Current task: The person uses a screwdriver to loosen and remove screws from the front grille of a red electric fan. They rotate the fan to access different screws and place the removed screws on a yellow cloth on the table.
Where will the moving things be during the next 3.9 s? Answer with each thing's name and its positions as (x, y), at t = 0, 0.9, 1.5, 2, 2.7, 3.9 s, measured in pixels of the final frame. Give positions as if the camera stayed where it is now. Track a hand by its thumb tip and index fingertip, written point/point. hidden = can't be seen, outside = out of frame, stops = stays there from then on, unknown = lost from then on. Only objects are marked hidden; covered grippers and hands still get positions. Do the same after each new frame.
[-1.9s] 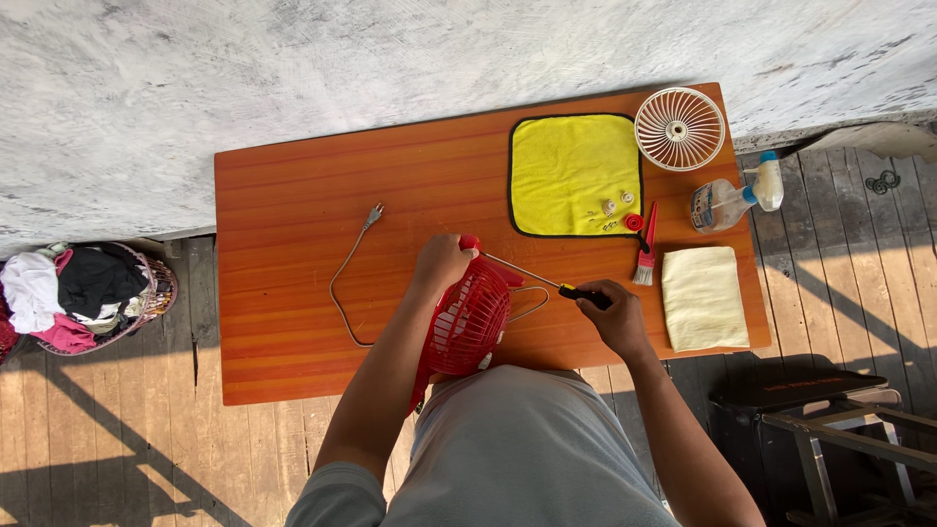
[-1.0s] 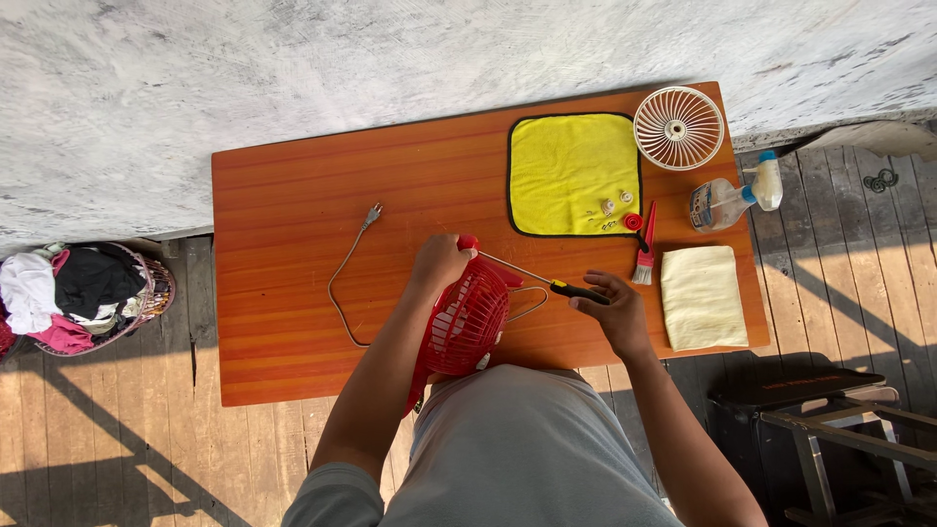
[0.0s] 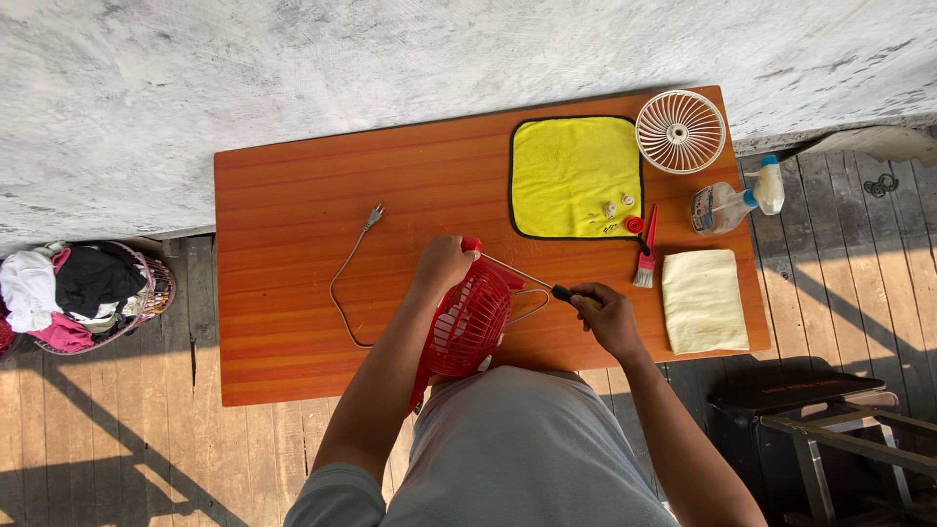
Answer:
red Mario electric fan: (467, 321) (468, 322) (467, 322) (467, 321) (467, 322) (494, 313)
screwdriver with black and yellow handle: (546, 285) (546, 288) (546, 288) (547, 288) (549, 287) (524, 291)
left hand: (477, 250)/(467, 253) (482, 251)/(469, 258) (480, 251)/(472, 256) (481, 252)/(473, 256) (480, 252)/(471, 254) (478, 383)/(476, 337)
right hand: (574, 297)/(572, 292) (566, 309)/(573, 291) (568, 310)/(569, 288) (573, 307)/(574, 291) (579, 309)/(580, 294) (547, 324)/(547, 308)

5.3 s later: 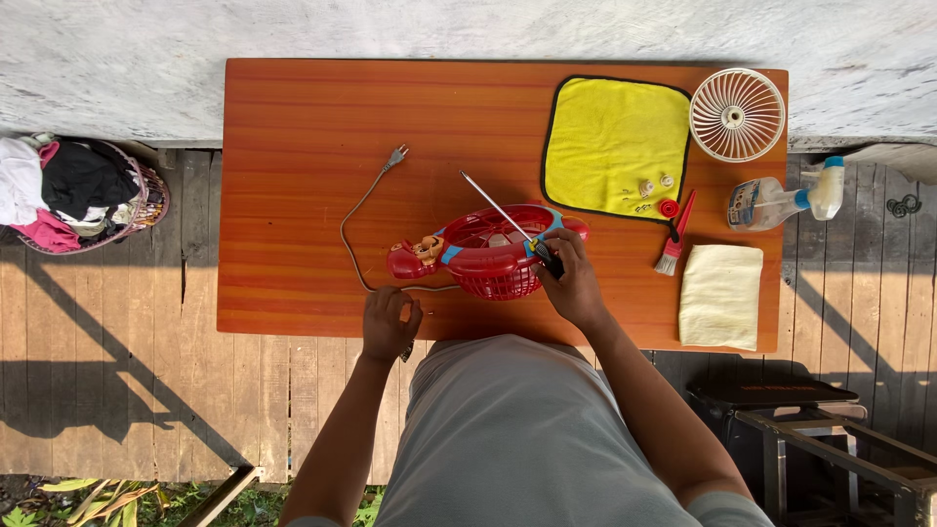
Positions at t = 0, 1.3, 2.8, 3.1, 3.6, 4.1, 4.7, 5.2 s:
red Mario electric fan: (490, 252) (495, 240) (522, 220) (519, 216) (514, 216) (491, 259) stops
screwdriver with black and yellow handle: (517, 228) (530, 228) (642, 167) (635, 170) (649, 176) (574, 212) (577, 238) (579, 238)
left hand: (417, 301)/(409, 299) (528, 265)/(523, 261) (532, 291)/(538, 260) (538, 287)/(538, 257) (533, 254)/(518, 219) (464, 239)/(463, 235) (454, 212)/(458, 218) (464, 212)/(467, 222)
right hand: (535, 266)/(543, 244) (542, 272)/(552, 253) (630, 205)/(640, 207) (628, 204)/(638, 206) (635, 215)/(643, 220) (586, 248)/(584, 246) (599, 266)/(598, 244) (603, 265)/(602, 242)

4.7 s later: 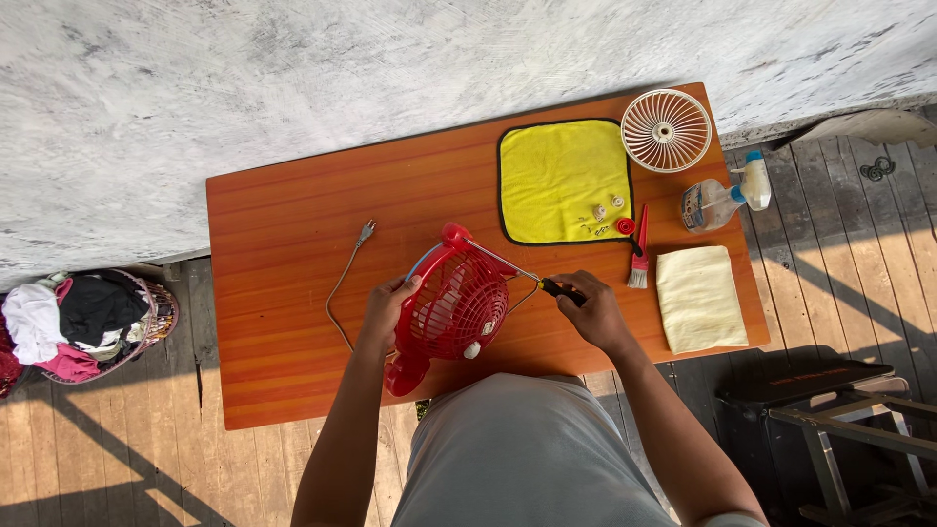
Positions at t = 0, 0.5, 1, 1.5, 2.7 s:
screwdriver with black and yellow handle: (533, 277) (534, 276) (546, 259) (541, 251) (534, 295)
left hand: (416, 277)/(423, 280) (423, 276)/(430, 283) (443, 265)/(447, 283) (438, 263)/(441, 286) (431, 277)/(439, 271)
right hand: (559, 298)/(553, 278) (562, 297)/(556, 275) (585, 257)/(582, 270) (580, 250)/(579, 253) (574, 304)/(579, 286)

